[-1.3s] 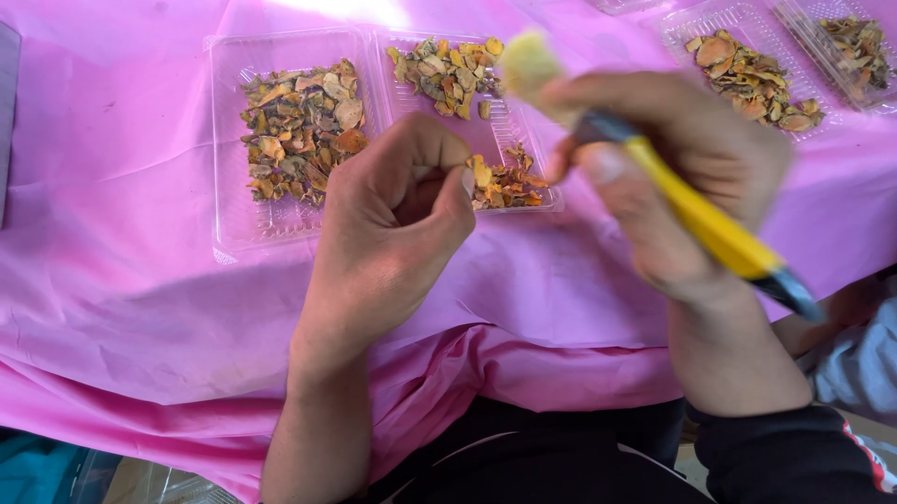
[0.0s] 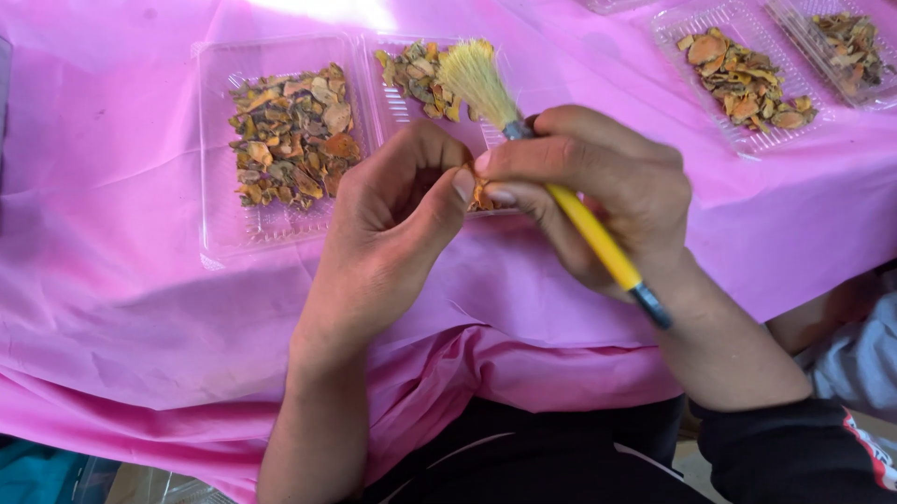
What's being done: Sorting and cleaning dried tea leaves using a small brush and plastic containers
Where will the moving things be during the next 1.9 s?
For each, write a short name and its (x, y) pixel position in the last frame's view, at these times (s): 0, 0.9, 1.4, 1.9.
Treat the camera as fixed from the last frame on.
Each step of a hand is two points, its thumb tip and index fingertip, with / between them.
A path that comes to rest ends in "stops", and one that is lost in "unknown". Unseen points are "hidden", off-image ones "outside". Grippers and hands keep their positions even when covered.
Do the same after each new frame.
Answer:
yellow-handled brush: (558, 189) (671, 222) (581, 150) (525, 15)
small orange dried leaf piece: (479, 189) (475, 157) (479, 152) hidden
left hand: (469, 173)/(460, 202) (458, 184)/(449, 198) (462, 182)/(454, 191) (456, 241)/(445, 267)
right hand: (501, 178)/(489, 161) (589, 191)/(606, 142) (498, 140)/(490, 132) (492, 24)/(476, 32)

